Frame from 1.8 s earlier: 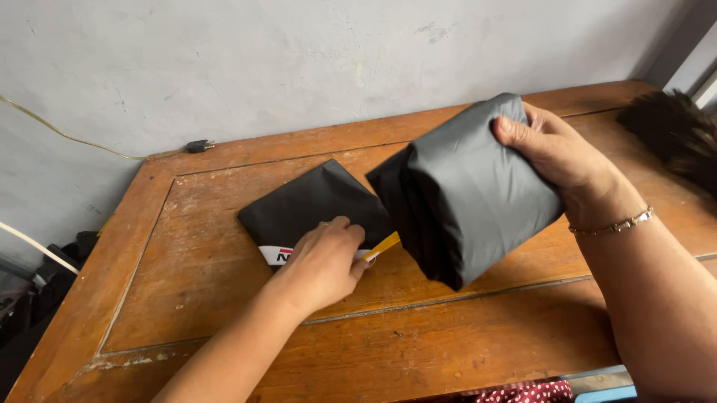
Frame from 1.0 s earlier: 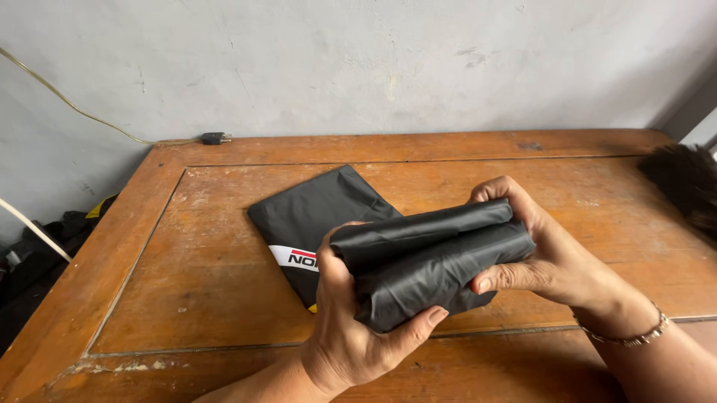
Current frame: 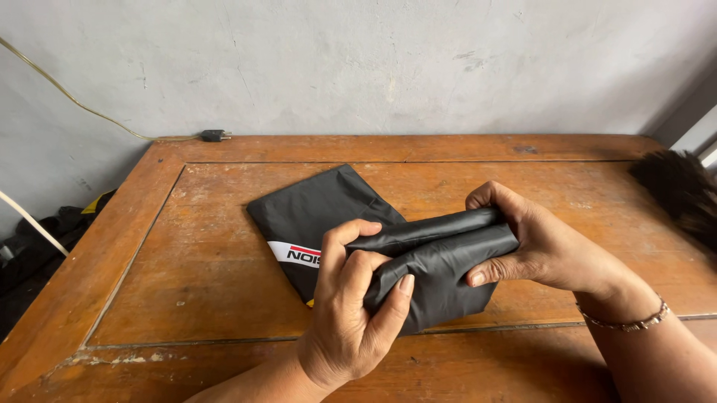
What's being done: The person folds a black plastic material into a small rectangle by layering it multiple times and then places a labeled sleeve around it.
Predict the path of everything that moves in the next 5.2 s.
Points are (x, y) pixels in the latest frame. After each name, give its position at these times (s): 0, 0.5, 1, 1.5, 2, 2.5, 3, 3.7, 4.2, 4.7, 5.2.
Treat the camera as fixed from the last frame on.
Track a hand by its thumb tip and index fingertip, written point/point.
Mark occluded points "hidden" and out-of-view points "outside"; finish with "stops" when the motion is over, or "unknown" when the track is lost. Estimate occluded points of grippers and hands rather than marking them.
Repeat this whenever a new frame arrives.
folded black plastic bundle: (435, 266) (424, 266) (428, 282) (493, 257) (447, 314) (434, 324) (422, 339) (419, 338) (425, 335) (422, 337) (424, 342)
black VISION sleeve with yellow trim: (319, 227) (319, 227) (319, 227) (328, 225) (313, 230) (327, 234) (335, 228) (327, 223) (338, 218) (348, 224) (407, 215)
left hand: (402, 279)/(392, 272) (409, 266)/(364, 221) (385, 248)/(365, 234) (366, 275)/(348, 271) (364, 240)/(356, 249) (383, 237)/(377, 246) (391, 254)/(385, 259) (394, 266)/(375, 278) (385, 279)/(375, 273) (381, 255)/(326, 267) (382, 315)/(340, 305)
right hand: (470, 280)/(474, 225) (459, 279)/(466, 221) (458, 201)/(461, 221) (515, 173)/(497, 181) (448, 224)/(443, 231) (434, 237)/(428, 235) (422, 266)/(422, 256) (411, 256)/(422, 233) (414, 238)/(435, 241) (410, 245)/(441, 249) (411, 247)/(442, 259)

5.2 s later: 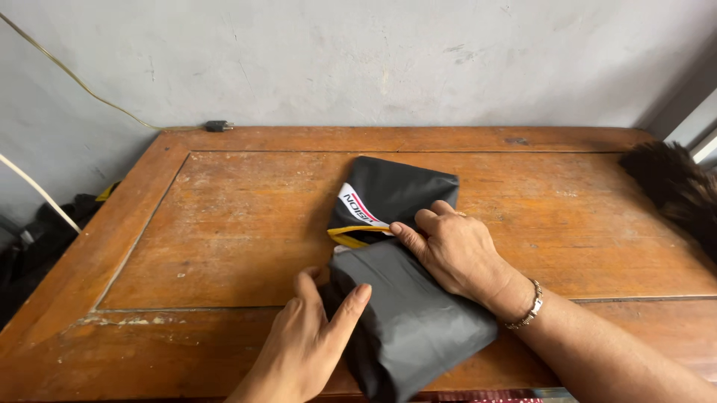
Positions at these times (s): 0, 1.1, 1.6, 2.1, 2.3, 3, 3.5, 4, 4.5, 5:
folded black plastic bundle: (406, 316) (397, 232) (379, 238) (380, 246) (382, 246) (371, 249) (371, 251) (370, 245) (373, 246) (371, 238)
black VISION sleeve with yellow trim: (394, 199) (456, 118) (443, 134) (420, 119) (423, 137) (420, 149) (409, 150) (375, 161) (379, 160) (364, 162)
left hand: (364, 287)/(329, 281) (379, 246)/(362, 181) (349, 253)/(329, 197) (347, 263)/(340, 202) (352, 263)/(344, 203) (351, 272)/(339, 216) (355, 261)/(335, 190) (366, 256)/(325, 205) (375, 262)/(332, 214) (365, 242)/(317, 206)
right hand: (397, 229)/(428, 242) (426, 223)/(440, 182) (452, 188)/(456, 185) (460, 220)/(440, 170) (455, 225)/(425, 192) (427, 248)/(408, 204) (417, 245)/(400, 197) (397, 248)/(400, 184) (399, 247)/(431, 162) (393, 243)/(432, 170)

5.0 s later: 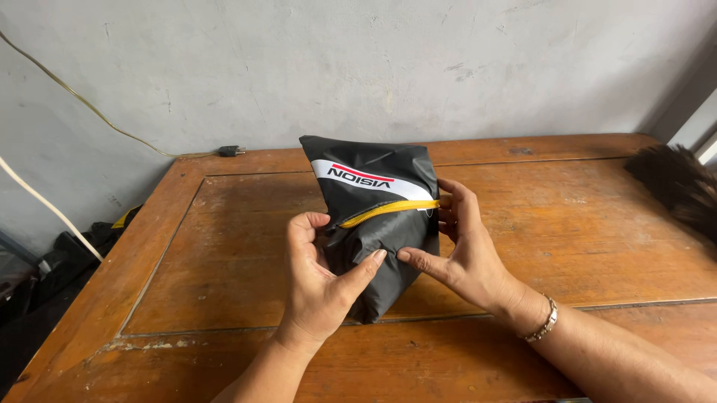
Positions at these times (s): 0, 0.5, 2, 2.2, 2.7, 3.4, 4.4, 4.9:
folded black plastic bundle: (383, 252) (398, 273) (459, 270) (456, 273) (452, 261) (452, 253) (433, 241) (432, 238)
black VISION sleeve with yellow trim: (373, 179) (360, 201) (376, 214) (375, 215) (360, 210) (334, 220) (315, 223) (319, 230)
left hand: (378, 256)/(330, 223) (386, 243)/(341, 233) (408, 280)/(377, 242) (400, 264)/(372, 225) (384, 245)/(379, 236) (385, 273)/(385, 257) (394, 297)/(400, 291) (407, 283)/(378, 277)
right hand: (405, 256)/(438, 184) (398, 259)/(399, 225) (434, 295)/(440, 267) (429, 294)/(439, 273) (428, 297)/(420, 249) (406, 287)/(415, 268) (409, 282)/(400, 265) (408, 279)/(401, 252)

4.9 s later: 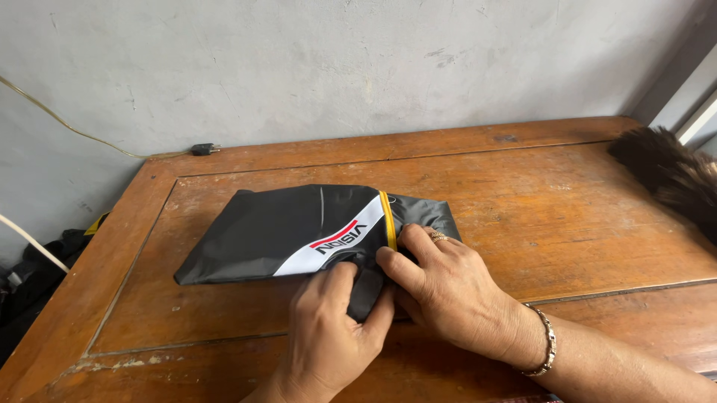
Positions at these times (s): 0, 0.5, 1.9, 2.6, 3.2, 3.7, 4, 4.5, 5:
folded black plastic bundle: (417, 237) (413, 238) (410, 276) (414, 244) (405, 266) (396, 256) (390, 251) stops
black VISION sleeve with yellow trim: (297, 235) (298, 241) (314, 181) (300, 199) (358, 165) (377, 153) (376, 152) (373, 161) (376, 161)
left hand: (392, 288)/(361, 282) (381, 287)/(368, 295) (447, 313)/(381, 244) (399, 282)/(366, 256) (390, 270)/(379, 228) (372, 259)/(371, 227) (339, 250)/(347, 224) (336, 243)/(326, 243) (348, 251)/(333, 245)
right hand: (394, 281)/(385, 254) (394, 280)/(386, 256) (410, 255)/(419, 234) (378, 298)/(395, 267) (482, 178)/(483, 189) (433, 231)/(410, 180) (424, 232)/(409, 178) (415, 237)/(408, 176) (415, 236)/(407, 172)

